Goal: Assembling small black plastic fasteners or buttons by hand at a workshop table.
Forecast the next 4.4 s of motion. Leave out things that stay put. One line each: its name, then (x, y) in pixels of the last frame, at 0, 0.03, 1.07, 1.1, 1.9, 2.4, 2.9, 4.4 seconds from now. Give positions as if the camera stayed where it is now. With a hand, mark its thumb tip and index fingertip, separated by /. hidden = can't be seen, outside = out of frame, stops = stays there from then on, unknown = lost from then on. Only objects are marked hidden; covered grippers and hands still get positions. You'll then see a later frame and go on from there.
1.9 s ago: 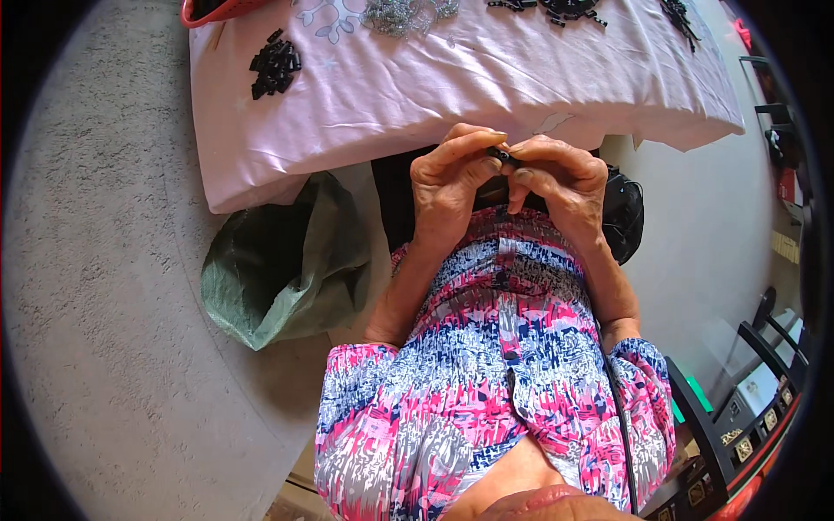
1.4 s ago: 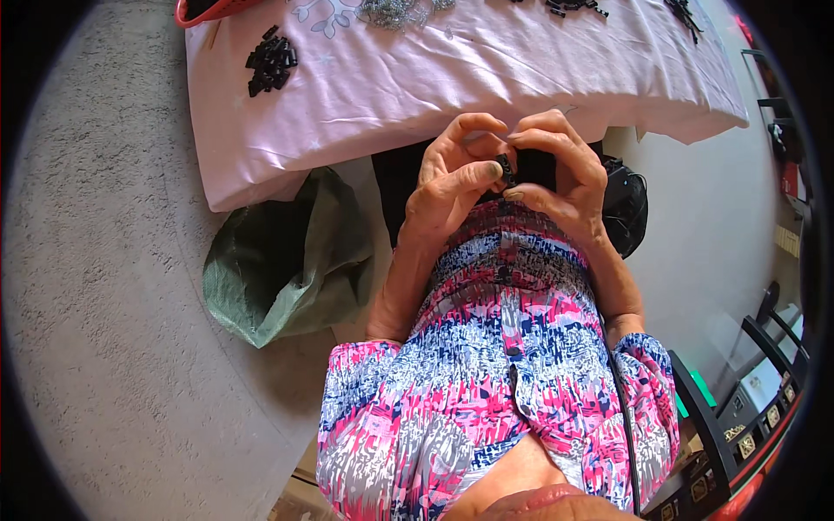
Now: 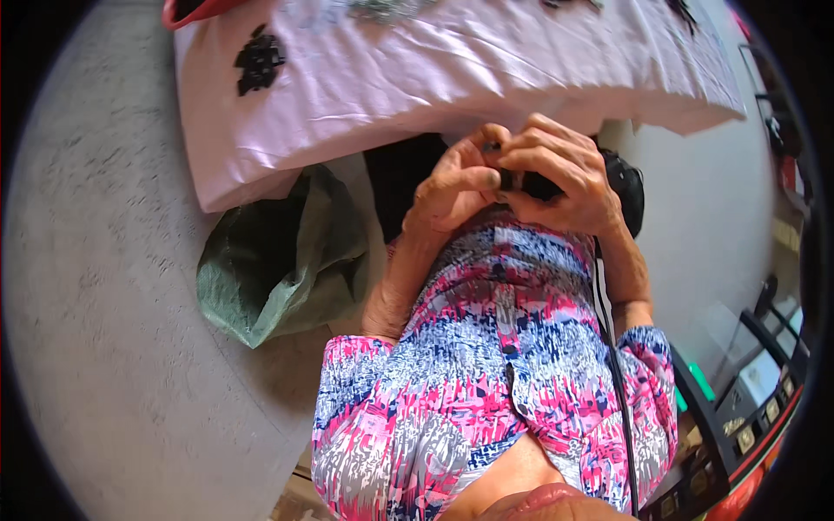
black plastic fastener barrel: hidden hidden hidden hidden (471, 1) (411, 71) (415, 72) (472, 116)
left hand: (493, 177)/(509, 141) (492, 179)/(508, 142) (366, 1)/outside outside (476, 7)/outside (417, 82)/(411, 61) (423, 80)/(401, 58) (448, 122)/(463, 109)
right hand: (515, 188)/(514, 164) (514, 190)/(512, 162) (494, 187)/(496, 172) (492, 190)/(492, 175) (516, 177)/(514, 170) (470, 40)/(470, 30) (466, 32)/(461, 25) (568, 19)/(569, 11)

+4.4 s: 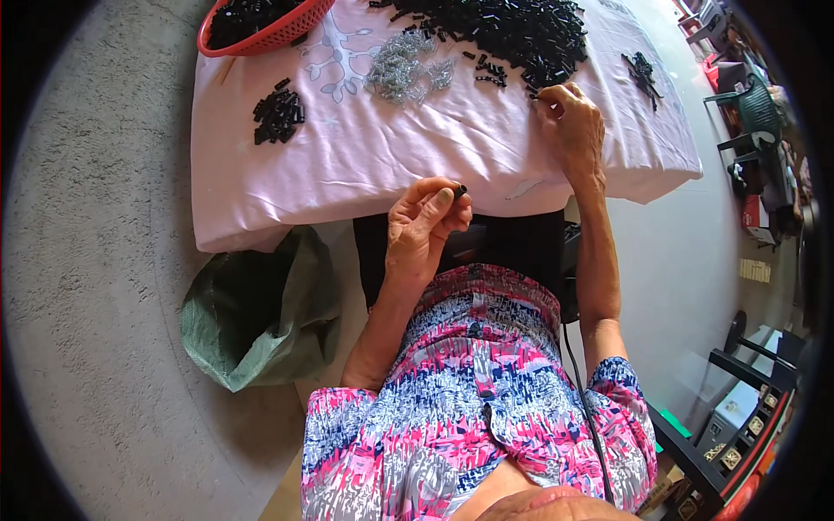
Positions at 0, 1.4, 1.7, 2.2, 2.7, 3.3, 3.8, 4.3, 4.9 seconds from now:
black plastic fastener barrel: (459, 191) (475, 211) (477, 215) (478, 221) (477, 231) (474, 233) (471, 232) (477, 256) (477, 261)
black plastic fastener plunger: (536, 96) (486, 212) (486, 216) (486, 221) (487, 231) (481, 236) (479, 239) (481, 266) (483, 273)
left hand: (438, 196)/(451, 185) (464, 212)/(469, 203) (469, 218)/(471, 206) (475, 230)/(474, 215) (474, 239)/(475, 222) (469, 243)/(472, 224) (466, 238)/(471, 220) (470, 255)/(463, 213) (470, 261)/(468, 220)
right hand: (544, 105)/(545, 96) (492, 222)/(489, 206) (495, 225)/(490, 211) (494, 236)/(490, 219) (497, 240)/(493, 227) (487, 248)/(485, 234) (486, 253)/(482, 236) (481, 273)/(478, 230) (476, 286)/(473, 247)

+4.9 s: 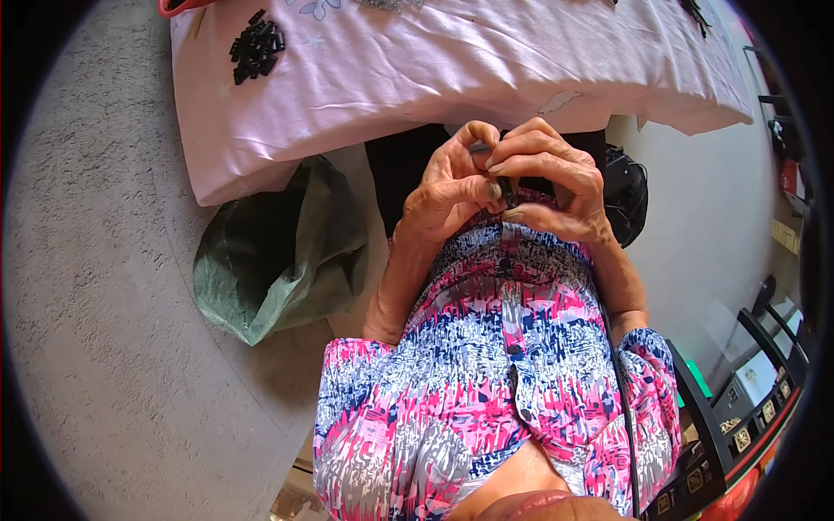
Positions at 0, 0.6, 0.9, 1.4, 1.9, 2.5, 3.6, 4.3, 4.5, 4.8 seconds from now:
black plastic fastener barrel: (506, 189) (506, 192) (511, 191) (501, 183) (262, 59) hidden hidden hidden hidden hidden
black plastic fastener barrel: hidden hidden hidden hidden hidden hidden (442, 7) (446, 38) stops
left hand: (496, 189)/(493, 139) (497, 189)/(498, 144) (497, 188)/(501, 139) (490, 188)/(497, 153) (261, 58)/(257, 54) (294, 14)/(289, 11) (442, 11)/outside (446, 45)/(443, 35) stops
right hand: (505, 218)/(499, 172) (502, 212)/(503, 173) (505, 211)/(506, 172) (575, 137)/(569, 112) (613, 48)/(608, 36) (606, 46)/(606, 41) (597, 49)/(602, 42) outside outside outside

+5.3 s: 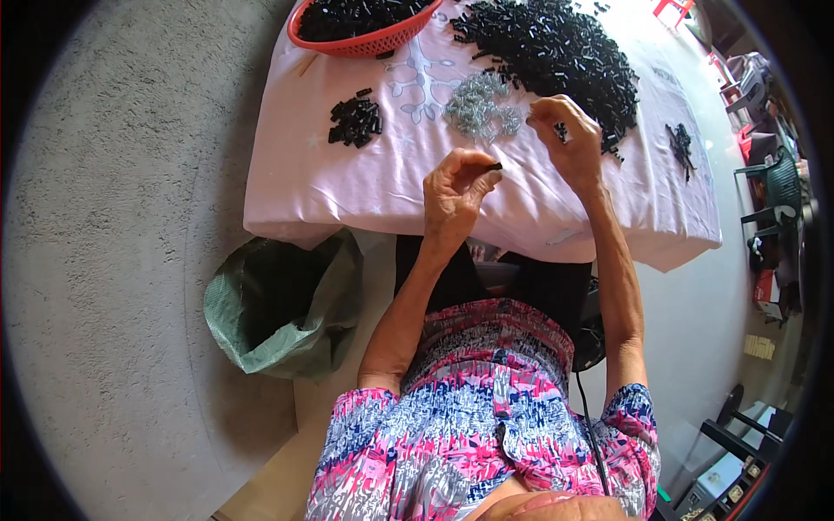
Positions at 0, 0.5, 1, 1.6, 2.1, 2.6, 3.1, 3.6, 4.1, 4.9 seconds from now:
black plastic fastener barrel: (494, 167) (501, 212) (511, 223) (453, 171) (459, 170) (496, 206) (502, 223) (509, 236) (512, 243) (515, 246)
small metal spring: (526, 120) (522, 212) (518, 222) hidden hidden hidden hidden hidden hidden hidden
black plastic fastener plunger: hidden hidden hidden hidden hidden (525, 216) (524, 234) (529, 243) stops
left hand: (497, 176)/(494, 165) (485, 215)/(489, 202) (498, 226)/(502, 213) (448, 180)/(446, 166) (449, 179)/(452, 161) (484, 214)/(489, 195) (487, 230)/(496, 212) (496, 239)/(504, 225) (506, 251)/(510, 234) (512, 255)/(515, 238)
right hand: (534, 122)/(537, 110) (529, 224)/(528, 208) (526, 230)/(529, 220) (561, 116)/(558, 106) (542, 103)/(541, 92) (528, 227)/(524, 211) (531, 244)/(529, 232) (530, 253)/(532, 237) (527, 259)/(530, 243) (530, 263)/(532, 249)

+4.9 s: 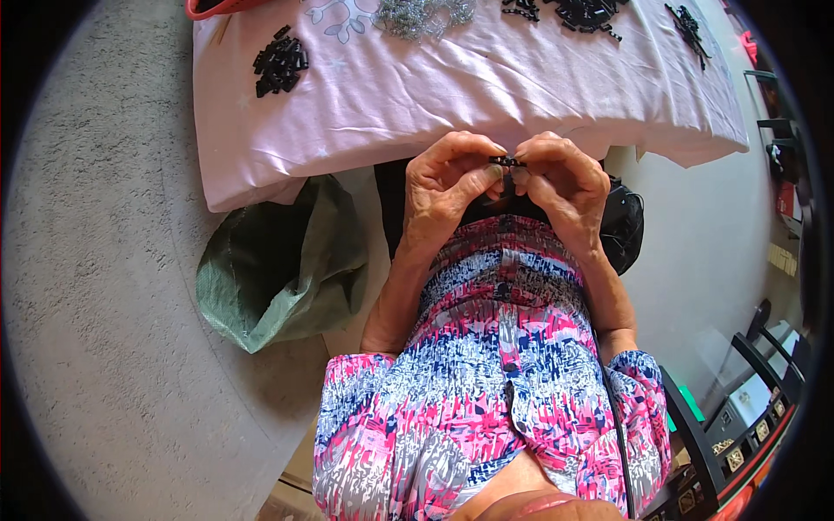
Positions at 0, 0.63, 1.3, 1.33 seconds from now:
black plastic fastener plunger: (515, 162) (511, 176) (501, 176) (500, 177)
left hand: (496, 171)/(497, 150) (496, 186)/(500, 169) (489, 176)/(494, 152) (488, 177)/(494, 153)
right hand: (522, 178)/(521, 161) (523, 189)/(521, 176) (509, 195)/(507, 171) (508, 196)/(507, 172)

